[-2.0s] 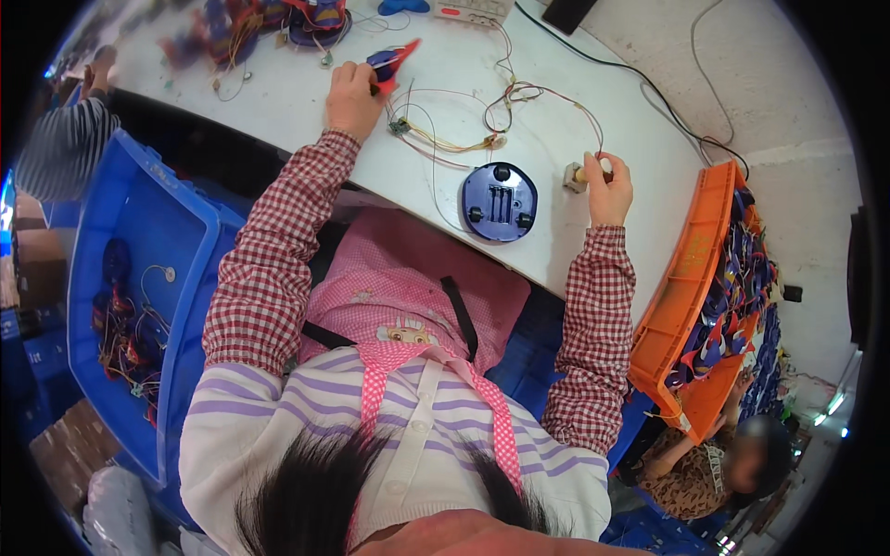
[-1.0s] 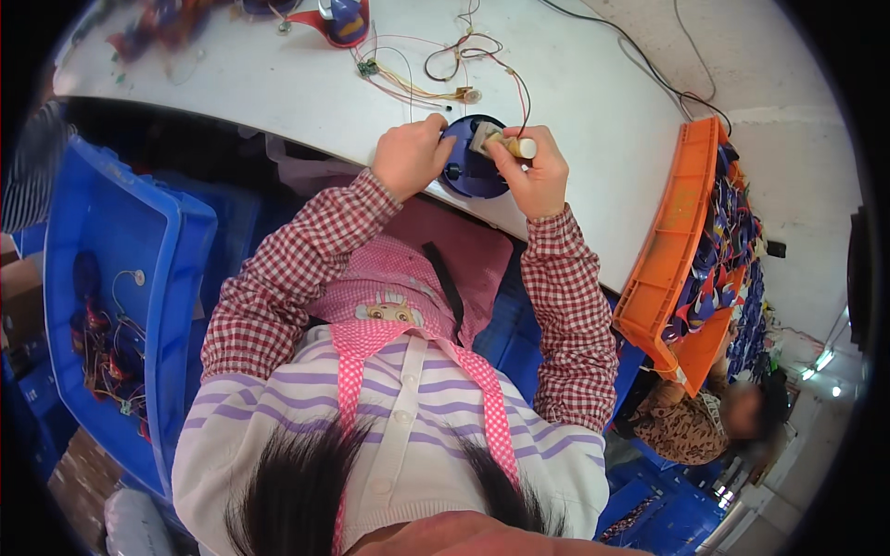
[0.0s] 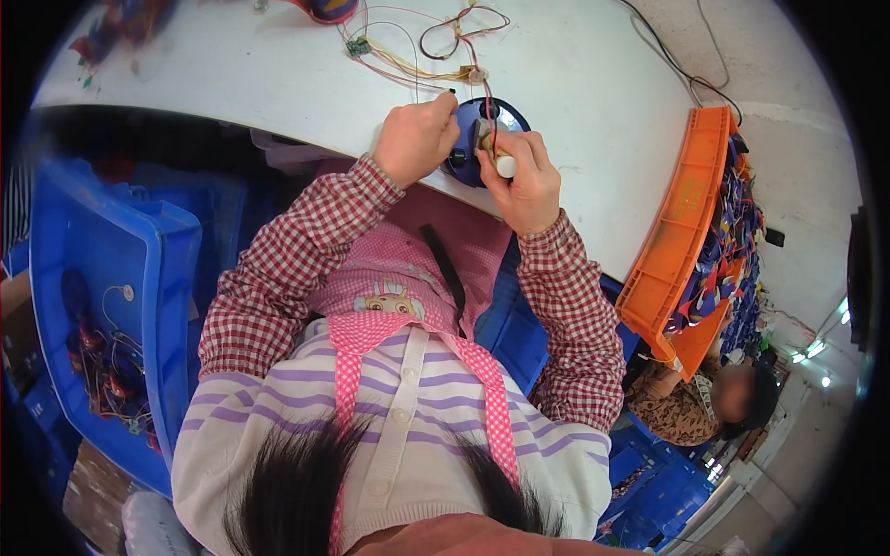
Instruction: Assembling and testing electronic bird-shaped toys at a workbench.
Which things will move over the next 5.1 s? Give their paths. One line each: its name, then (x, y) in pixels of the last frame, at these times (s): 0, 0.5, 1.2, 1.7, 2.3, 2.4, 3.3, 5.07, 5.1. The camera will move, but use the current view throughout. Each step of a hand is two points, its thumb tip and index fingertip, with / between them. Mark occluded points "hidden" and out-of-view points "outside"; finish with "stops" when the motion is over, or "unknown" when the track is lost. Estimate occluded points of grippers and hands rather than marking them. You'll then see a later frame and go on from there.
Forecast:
round blue battery base: (483, 142) (475, 145) (499, 145) (531, 144) stops
wired power test plug: (494, 147) (492, 149) (518, 138) (546, 144) stops
wire harness with small circuit boards: (403, 65) (403, 65) (406, 67) (339, 120) (318, 112) (315, 114) (339, 127) (299, 118) (299, 117)
left hand: (451, 120)/(449, 112) (449, 117)/(448, 110) (371, 65)/(381, 57) (333, 76)/(343, 67) (318, 164)/(324, 155) (329, 165)/(340, 161) (345, 190)/(345, 179) (314, 172)/(323, 169) (315, 172)/(324, 170)
right hand: (487, 155)/(497, 136) (478, 152)/(493, 141) (506, 139)/(519, 130) (418, 171)/(422, 141) (359, 158)/(356, 143) (352, 162)/(347, 150) (323, 65)/(327, 51) (335, 182)/(335, 163) (337, 182)/(336, 164)

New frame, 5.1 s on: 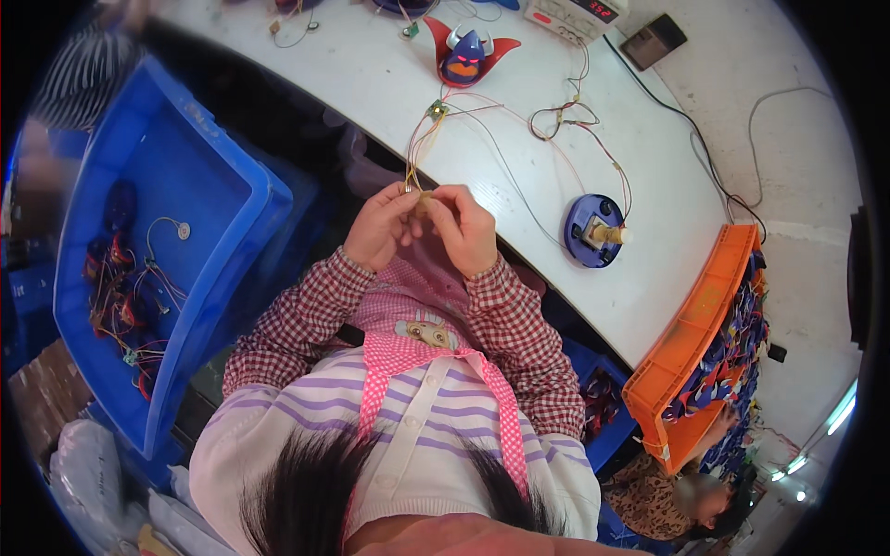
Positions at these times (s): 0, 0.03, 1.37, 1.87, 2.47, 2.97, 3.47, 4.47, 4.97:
wired power test plug: (605, 234) (605, 234) (605, 234) (605, 234) (605, 234) (605, 234) (597, 222) (644, 212) (645, 217)
wire harness with small circuit boards: (419, 146) (418, 146) (428, 147) (430, 149) (432, 148) (464, 128) (420, 148) (420, 148) (420, 156)

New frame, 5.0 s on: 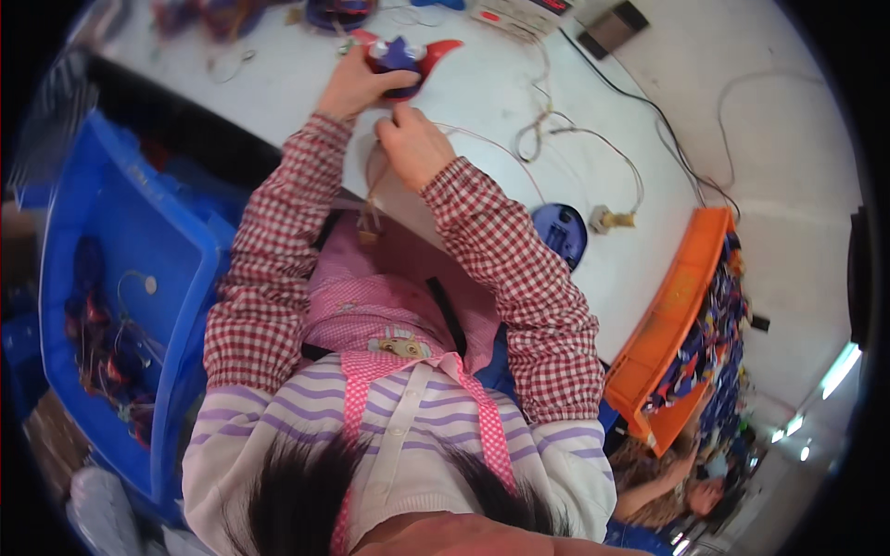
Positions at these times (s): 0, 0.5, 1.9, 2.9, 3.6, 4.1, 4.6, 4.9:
purple toy head with red wings: (399, 65) (535, 173) outside hidden hidden hidden hidden hidden
wire harness with small circuit boards: (373, 178) (531, 246) hidden hidden hidden hidden hidden hidden
purple toy head with red wings: hidden hidden hidden (98, 359) (98, 359) (98, 359) (97, 368) (88, 388)
purple toy head with red wings: hidden hidden hidden (80, 319) (88, 292) (80, 319) stops
left hand: (413, 80)/(392, 58) (532, 201)/(535, 158) outside (71, 349)/(67, 350) (98, 299)/(78, 280) (93, 337)/(82, 340) (105, 362)/(94, 362) (96, 379)/(77, 384)
right hand: (396, 136)/(393, 122) (568, 213)/(572, 210) (460, 189)/(470, 170) (322, 180)/(314, 156) (88, 279)/(89, 264) (76, 304)/(79, 286) (108, 332)/(116, 322) (124, 348)/(123, 329)

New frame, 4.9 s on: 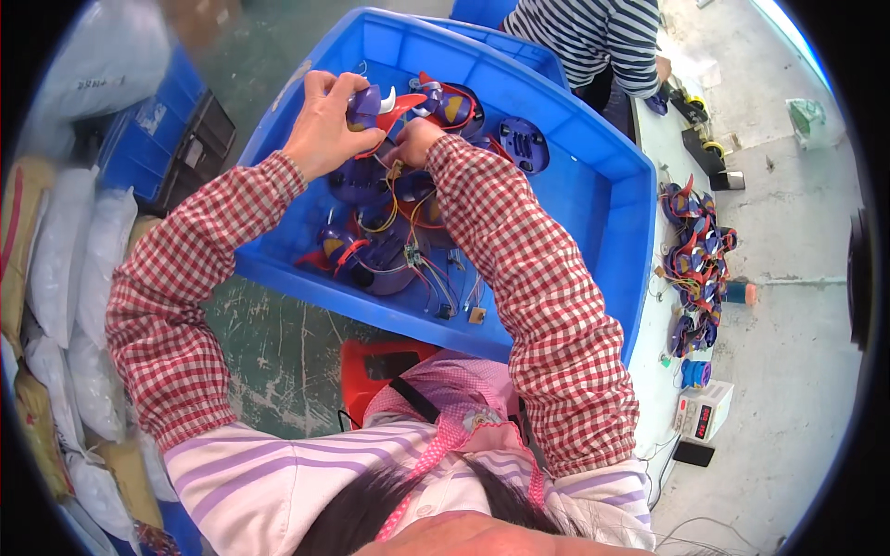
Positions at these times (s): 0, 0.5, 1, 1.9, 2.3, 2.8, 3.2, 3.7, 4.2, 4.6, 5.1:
wired power test plug: (607, 522) (607, 522) (607, 522) (607, 522) (607, 522) (609, 514) (615, 516) (611, 496) stops
purple toy head with red wings: (370, 111) (427, 17) (591, 185) (725, 452) (646, 407) (651, 408) (652, 419) stops
round blue battery base: (410, 181) (539, 75) (607, 279) (609, 498) (592, 479) (596, 470) (594, 478) (601, 485) (602, 487) (608, 493) (609, 493)
left hand: (373, 126)/(361, 77) (431, 42)/outside (562, 156)/(660, 15) (695, 466)/(738, 436) (632, 410)/(656, 387) (631, 422)/(649, 400) (604, 461)/(604, 448) (603, 468)/(609, 461) (602, 467)/(608, 461) (619, 437)/(623, 433) (611, 444)/(630, 438)
right hand: (388, 164)/(402, 157) (566, 92)/(558, 101) (750, 120)/(743, 114) (618, 505)/(611, 499) (600, 487)/(592, 484) (605, 506)/(610, 516) (617, 513)/(615, 512) (603, 495)/(612, 497) (601, 490)/(608, 492) (595, 507)/(602, 509) (597, 497)/(608, 504)

